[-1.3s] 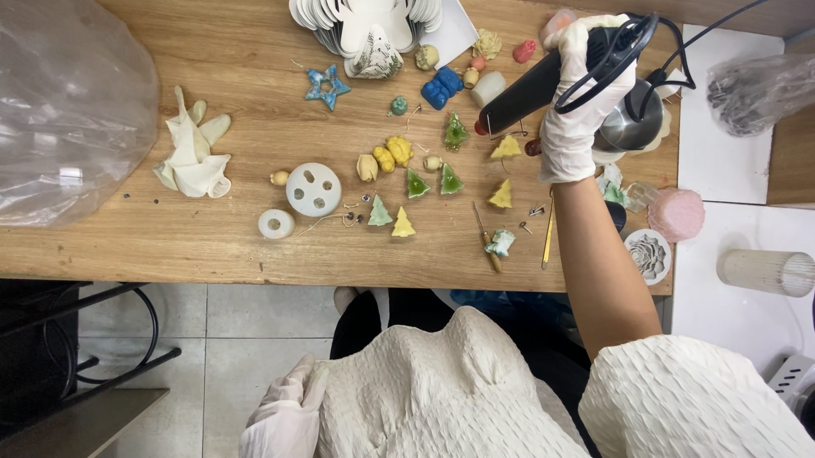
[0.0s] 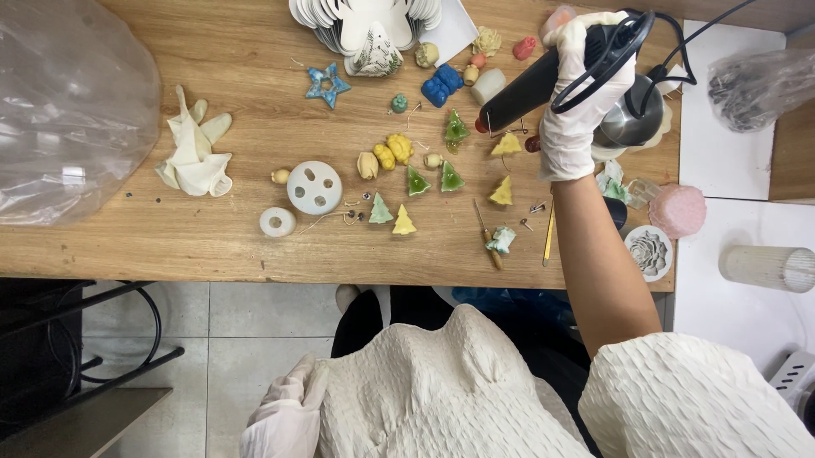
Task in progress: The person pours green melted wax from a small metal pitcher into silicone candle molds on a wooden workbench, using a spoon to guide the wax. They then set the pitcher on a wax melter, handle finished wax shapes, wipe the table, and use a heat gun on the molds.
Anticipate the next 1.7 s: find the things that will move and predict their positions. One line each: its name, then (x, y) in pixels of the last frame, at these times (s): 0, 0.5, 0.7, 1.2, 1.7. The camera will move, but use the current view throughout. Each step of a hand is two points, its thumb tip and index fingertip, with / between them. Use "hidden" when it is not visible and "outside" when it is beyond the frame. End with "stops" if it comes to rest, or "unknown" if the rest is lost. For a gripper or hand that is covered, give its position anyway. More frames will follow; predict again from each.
black heat gun: (550, 76) (550, 69) (547, 55) (592, 42) (801, 182)
left hand: (322, 374)/(305, 359) (321, 375)/(305, 358) (322, 378)/(305, 360) (319, 384)/(305, 355) (310, 353)/(294, 326)
right hand: (570, 26)/(578, 27) (568, 18)/(578, 18) (571, 5)/(584, 2) outside outside

